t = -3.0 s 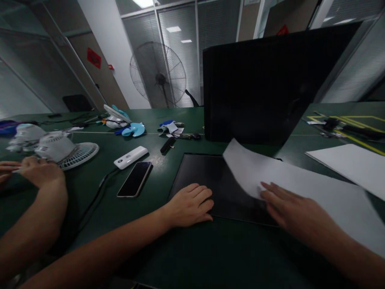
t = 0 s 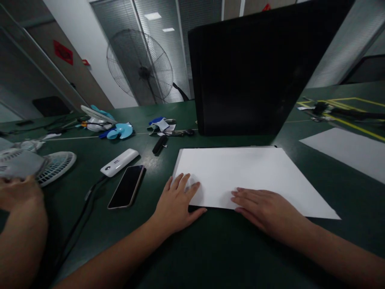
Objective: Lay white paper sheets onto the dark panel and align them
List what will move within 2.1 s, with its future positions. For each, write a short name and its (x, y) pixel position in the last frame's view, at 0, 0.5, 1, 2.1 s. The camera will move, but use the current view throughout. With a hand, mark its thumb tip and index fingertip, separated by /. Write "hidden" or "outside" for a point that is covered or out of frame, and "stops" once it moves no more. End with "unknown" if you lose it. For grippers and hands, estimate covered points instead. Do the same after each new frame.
white paper sheet: (352, 151) (327, 169) (298, 189) (233, 176)
left hand: (203, 210)/(200, 183) (202, 209)/(198, 182) (202, 208)/(193, 171) (199, 208)/(192, 189)

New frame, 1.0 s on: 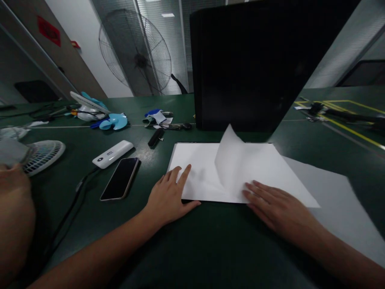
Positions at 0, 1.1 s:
white paper sheet: (292, 185) (229, 171)
left hand: (197, 201)/(190, 166) (194, 201)/(188, 183)
right hand: (258, 208)/(247, 194) (277, 179)/(281, 163)

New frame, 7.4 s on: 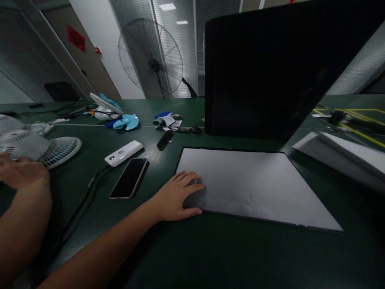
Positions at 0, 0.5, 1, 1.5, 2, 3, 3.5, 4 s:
white paper sheet: hidden hidden hidden hidden (346, 160) hidden hidden (266, 170)
white paper sheet: hidden (285, 189) (245, 183) (244, 181) (244, 181) hidden hidden hidden
white paper sheet: hidden (347, 158) (347, 158) (310, 176) (283, 189) (245, 179) (245, 182) (245, 182)
left hand: (200, 213)/(206, 186) (198, 198)/(195, 163) (195, 196)/(195, 176) (194, 195)/(194, 175) (192, 183)/(191, 169) (186, 194)/(191, 176) (182, 194)/(191, 176) (182, 191)/(188, 172)

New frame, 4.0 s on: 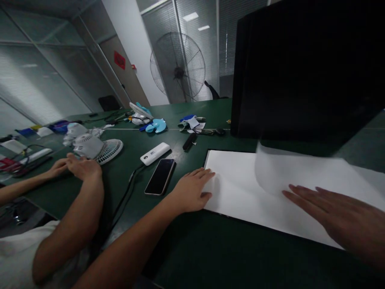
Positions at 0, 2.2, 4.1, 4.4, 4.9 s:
white paper sheet: (322, 181) (298, 196) (312, 193) (343, 208) hidden
left hand: (211, 194)/(217, 175) (217, 184)/(216, 167) (228, 197)/(236, 192) (228, 201)/(233, 199) (291, 243)/(292, 238)

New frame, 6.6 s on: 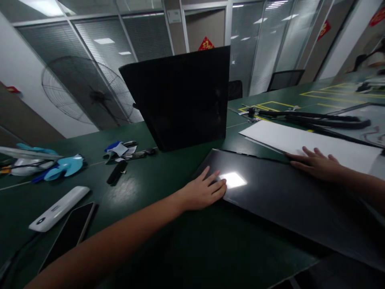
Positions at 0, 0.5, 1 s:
dark flat panel: (283, 197) (198, 222) (173, 195)
white paper sheet: (307, 146) (274, 162) (224, 187)
left hand: (217, 196)/(226, 189) (132, 277)/(147, 254) (163, 243)/(165, 215)

